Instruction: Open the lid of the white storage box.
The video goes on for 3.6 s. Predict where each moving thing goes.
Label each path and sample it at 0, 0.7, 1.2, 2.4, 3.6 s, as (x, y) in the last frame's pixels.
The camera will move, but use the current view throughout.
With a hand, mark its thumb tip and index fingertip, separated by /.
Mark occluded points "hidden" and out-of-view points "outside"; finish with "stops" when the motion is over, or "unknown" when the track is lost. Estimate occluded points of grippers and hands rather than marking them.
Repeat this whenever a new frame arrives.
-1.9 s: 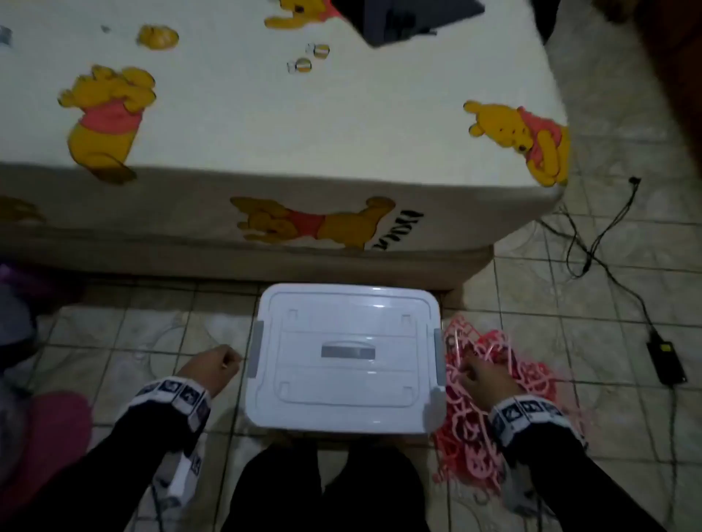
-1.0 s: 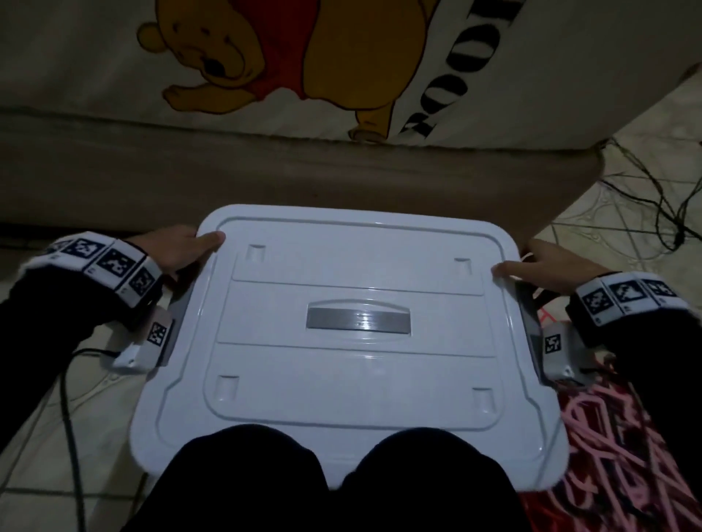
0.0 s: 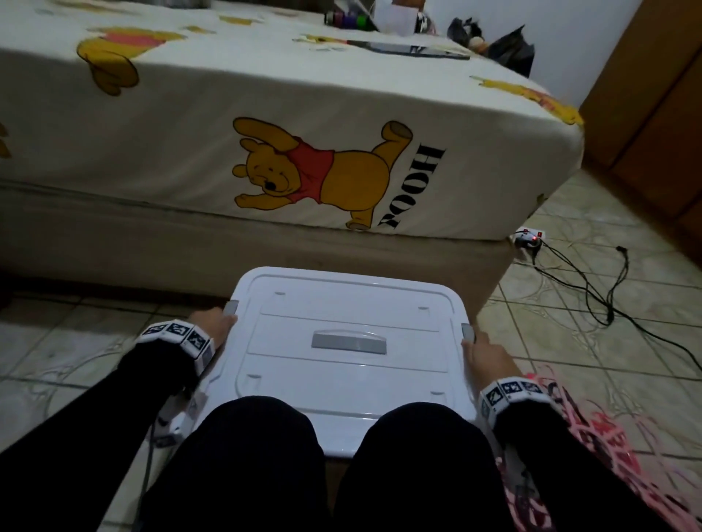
white storage box lid: (348, 348) (347, 349) (347, 349) (356, 334) (351, 284)
left hand: (232, 313)/(217, 326) (218, 315)/(212, 332) (211, 348)/(194, 367) (227, 354)/(202, 355) (264, 232)/(245, 263)
right hand: (464, 340)/(470, 328) (484, 351)/(487, 366) (470, 365)/(496, 390) (482, 350)/(493, 368) (452, 254)/(448, 283)

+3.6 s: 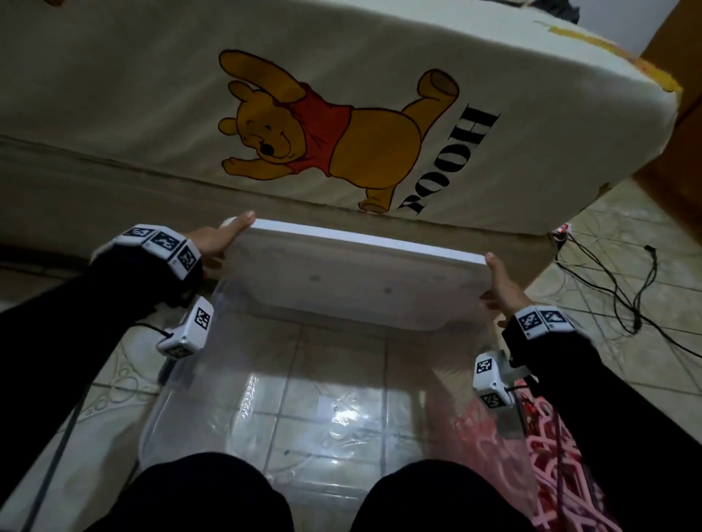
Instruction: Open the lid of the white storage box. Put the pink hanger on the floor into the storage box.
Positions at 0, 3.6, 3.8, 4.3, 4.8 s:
white storage box lid: (360, 276) (351, 262) stops
bunch of pink and black hangers: (559, 461) outside outside (563, 511) (570, 516)
left hand: (257, 207)/(233, 243) (562, 484)/(514, 464) (567, 493)/(525, 492) (556, 498)/(502, 461) (554, 509)/(520, 468)
right hand: (488, 250)/(475, 282) outside outside outside outside

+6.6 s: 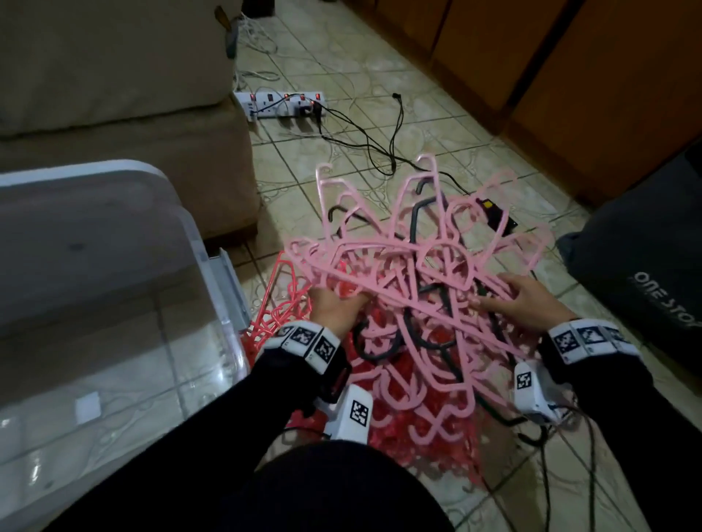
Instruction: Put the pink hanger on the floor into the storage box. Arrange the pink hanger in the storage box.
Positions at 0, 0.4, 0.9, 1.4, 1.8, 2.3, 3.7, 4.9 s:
bunch of pink and black hangers: (415, 296) (363, 119) outside outside outside outside outside outside
black plastic hanger: (444, 291) (425, 125) outside outside (30, 371) (16, 372) outside outside
left hand: (371, 292)/(339, 292) (290, 117)/(264, 127) outside outside outside outside outside outside
right hand: (469, 302)/(482, 299) (459, 127)/(462, 122) outside/(22, 80) (84, 333)/(99, 312) (132, 352)/(139, 340) (131, 334)/(142, 320) outside outside

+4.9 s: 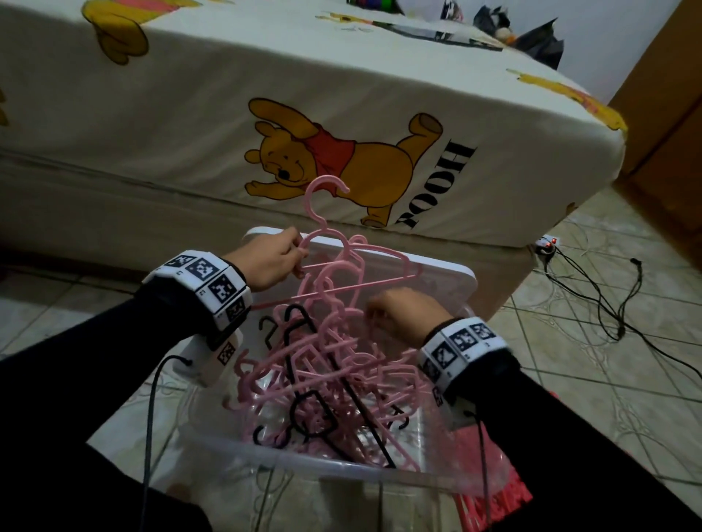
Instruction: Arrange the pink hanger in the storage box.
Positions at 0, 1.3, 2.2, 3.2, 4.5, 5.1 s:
pink plastic hanger: (327, 269) (319, 263) (323, 252) (343, 255) (325, 251) (345, 245)
black plastic hanger: (327, 389) (306, 373) (361, 387) (346, 260) (326, 255) (344, 250)
pink plastic hanger: hidden hidden hidden hidden (346, 366) (358, 352)
left hand: (307, 246)/(303, 254) (307, 237)/(293, 240) (302, 225)/(289, 245) (328, 240)/(325, 239) (315, 228)/(300, 235) (329, 219)/(327, 223)
right hand: (370, 319)/(364, 323) (295, 391)/(288, 394) (344, 383)/(335, 369) (385, 256)/(388, 234) (352, 336)/(341, 329) (367, 317)/(364, 309)

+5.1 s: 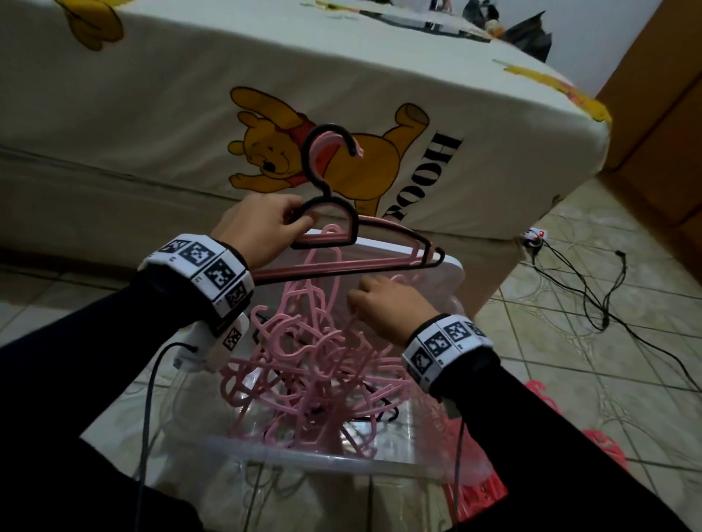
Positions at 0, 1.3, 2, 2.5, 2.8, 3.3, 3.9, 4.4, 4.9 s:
pink plastic hanger: (331, 238) (330, 270) (319, 252) (309, 248) (301, 245) (294, 216) (335, 242) hidden hidden
black plastic hanger: (329, 242) (330, 275) (319, 258) (312, 254) (302, 250) (296, 221) (333, 249) (354, 268) (350, 283)
pink plastic hanger: (346, 346) (328, 269) (321, 253) (312, 249) (300, 245) (293, 216) (333, 244) hidden hidden
pink plastic hanger: hidden hidden hidden (314, 359) (335, 348) (319, 371) (364, 291) (354, 272) (350, 281)
left hand: (315, 211)/(313, 216) (317, 236)/(297, 242) (315, 232)/(309, 229) (316, 233)/(292, 240) (303, 217)/(278, 237) (288, 180)/(275, 206) (327, 213)/(312, 239) (350, 249)/(335, 258) (351, 256)/(317, 262)
right hand: (355, 311)/(351, 303) (373, 267)/(384, 261) (321, 366)/(313, 360) (338, 371)/(328, 372) (358, 341)/(352, 343) (353, 406)/(357, 394) (349, 321)/(347, 316) (337, 308)/(340, 285) (395, 281)/(387, 272)

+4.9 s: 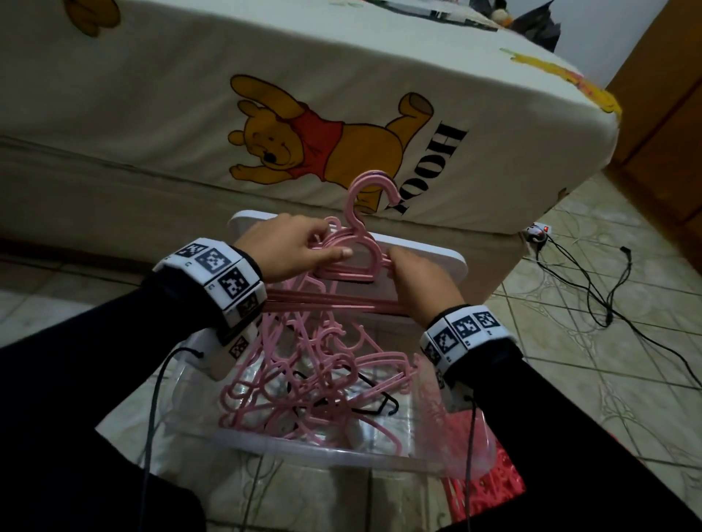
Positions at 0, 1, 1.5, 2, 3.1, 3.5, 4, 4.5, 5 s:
black plastic hanger: (351, 276) (329, 254) (321, 232) (308, 194) (332, 240) (341, 255) (334, 255) (346, 258) (346, 238)
pink plastic hanger: (351, 274) (331, 249) (322, 226) (307, 189) hidden hidden hidden hidden hidden
pink plastic hanger: hidden (316, 374) (325, 380) (353, 280) (359, 269) (339, 259) (332, 259) (346, 263) (345, 242)
left hand: (352, 249)/(318, 255) (313, 228)/(304, 217) (323, 210)/(296, 209) (307, 167)/(277, 175) (358, 267)/(335, 244) (332, 244)/(313, 231) (328, 246)/(308, 235) (340, 254)/(326, 240) (334, 232)/(320, 219)
right hand: (397, 275)/(389, 266) (350, 362)/(338, 343) (362, 311)/(358, 316) (431, 242)/(422, 237) (363, 202)/(374, 194) (368, 240)/(381, 242) (287, 385)/(281, 388) (250, 408)/(254, 405) (303, 350)/(285, 346)

